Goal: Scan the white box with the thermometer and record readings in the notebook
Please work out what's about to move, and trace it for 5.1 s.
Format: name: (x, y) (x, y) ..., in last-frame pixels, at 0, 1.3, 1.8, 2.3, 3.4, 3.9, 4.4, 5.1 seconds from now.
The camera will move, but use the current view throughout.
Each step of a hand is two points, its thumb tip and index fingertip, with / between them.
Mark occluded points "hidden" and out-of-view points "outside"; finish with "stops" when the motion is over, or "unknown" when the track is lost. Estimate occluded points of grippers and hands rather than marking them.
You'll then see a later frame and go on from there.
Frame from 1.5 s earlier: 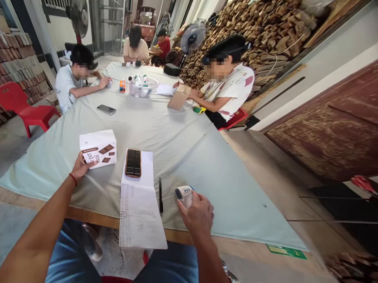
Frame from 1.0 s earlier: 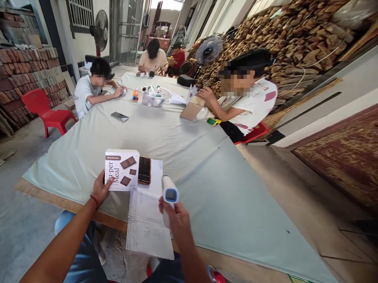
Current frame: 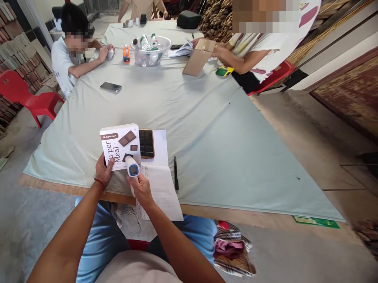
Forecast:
white Super Meal box: (120, 146) (111, 142) (115, 140) (116, 141) (122, 141) stops
white and blue infrared thermometer: (132, 168) (181, 177) (207, 182) (205, 165) (208, 174) stops
black pen: (176, 174) (176, 174) (176, 174) (176, 174) (176, 188) (171, 187) stops
left hand: (113, 158)/(112, 153) (110, 157)/(103, 150) (114, 155)/(104, 148) (116, 158)/(105, 149) (146, 180)/(142, 168) stops
right hand: (128, 175)/(130, 181) (170, 184)/(171, 188) (194, 186)/(188, 185) (200, 171)/(210, 166) (165, 178)/(160, 172) (153, 180)/(152, 181) stops

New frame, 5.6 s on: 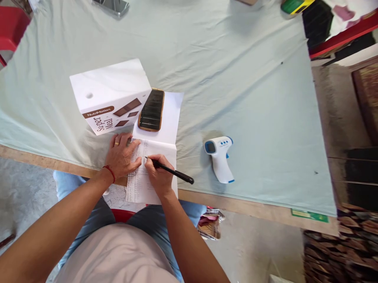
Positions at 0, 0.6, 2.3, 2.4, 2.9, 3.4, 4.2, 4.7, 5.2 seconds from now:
white Super Meal box: (110, 96) (110, 96) (110, 96) (110, 96) (106, 103) (107, 113) (107, 111) (78, 98) (85, 95)
white and blue infrared thermometer: (220, 156) (220, 156) (220, 156) (220, 156) (222, 149) (121, 153) (119, 152) (182, 163) (214, 153)
black pen: (169, 170) (168, 170) (178, 166) (179, 167) (174, 168) stops
left hand: (139, 157)/(139, 143) (139, 156)/(139, 143) (138, 155)/(138, 143) (136, 154)/(137, 143) (103, 130)/(85, 107) (88, 127)/(90, 117) (96, 130)/(92, 117) (85, 122)/(69, 112) unknown
right hand: (149, 160)/(147, 162) (150, 160)/(148, 161) (186, 160)/(181, 146) (192, 161)/(189, 145) (210, 158)/(211, 154) (116, 165)/(118, 168) (112, 162)/(114, 163) (165, 177)/(159, 169) (200, 160)/(212, 154)

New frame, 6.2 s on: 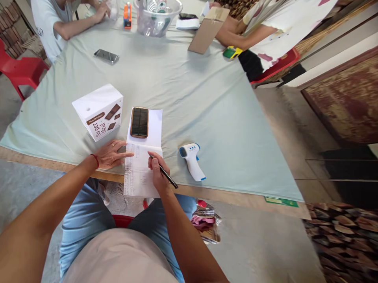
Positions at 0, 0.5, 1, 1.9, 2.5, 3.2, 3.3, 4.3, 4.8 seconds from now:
black pen: (159, 167) (158, 169) (155, 166) (154, 164) (154, 163) (154, 161) (155, 162) (160, 164) (159, 172)
left hand: (123, 161)/(132, 155) (125, 164)/(133, 162) (125, 164)/(133, 162) (125, 164)/(134, 161) (125, 164)/(133, 161) (126, 164)/(133, 161) (126, 164)/(134, 161) (123, 159)/(127, 155) (102, 141)/(96, 139)

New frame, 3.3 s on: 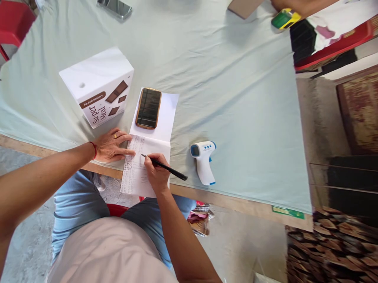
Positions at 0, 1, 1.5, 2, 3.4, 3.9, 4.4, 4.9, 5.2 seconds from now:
white Super Meal box: (99, 86) (99, 86) (99, 86) (84, 97) (86, 100) (80, 91) (90, 86) stops
white and blue infrared thermometer: (203, 160) (203, 160) (202, 153) (189, 149) (112, 131) (144, 143) (204, 148) (205, 161) (205, 161)
black pen: (165, 167) (176, 179) (174, 192) (174, 192) (174, 192) (174, 192) (174, 192) (194, 180) hidden
left hand: (124, 157)/(134, 154) (122, 152)/(127, 146) (97, 129)/(90, 126) (80, 118)/(67, 104) (87, 121)/(77, 107) (94, 122)/(72, 108) (96, 126)/(86, 123) (120, 143)/(125, 137) (129, 154)/(129, 139)
right hand: (147, 157)/(146, 160) (171, 154)/(168, 143) (191, 158)/(204, 150) (169, 160)/(168, 154) (107, 140)/(109, 148) (137, 154)/(135, 151) (192, 155)/(198, 151) (167, 152)/(171, 148) (174, 156)/(175, 144)

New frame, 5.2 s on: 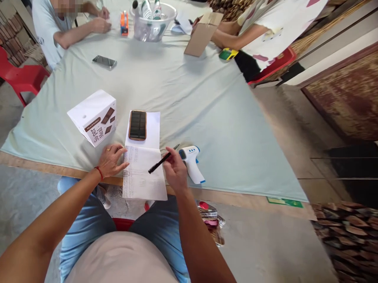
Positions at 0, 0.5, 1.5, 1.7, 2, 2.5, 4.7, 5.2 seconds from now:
white Super Meal box: (94, 116) (94, 116) (94, 116) (94, 116) (94, 116) (94, 116) hidden (94, 125)
white and blue infrared thermometer: (191, 162) (191, 162) (191, 162) (191, 162) (191, 162) (191, 162) (191, 162) (193, 154)
black pen: (163, 160) (152, 167) (148, 168) (149, 168) (150, 169) (151, 170) (159, 163) (159, 163)
left hand: (128, 163)/(127, 151) (129, 171)/(133, 164) stops
right hand: (164, 160)/(163, 150) (142, 164)/(140, 164) (140, 166)/(137, 167) (140, 166)/(138, 168) (141, 166)/(138, 167) (141, 166)/(139, 167) (176, 160)/(173, 145) (180, 160)/(180, 163)

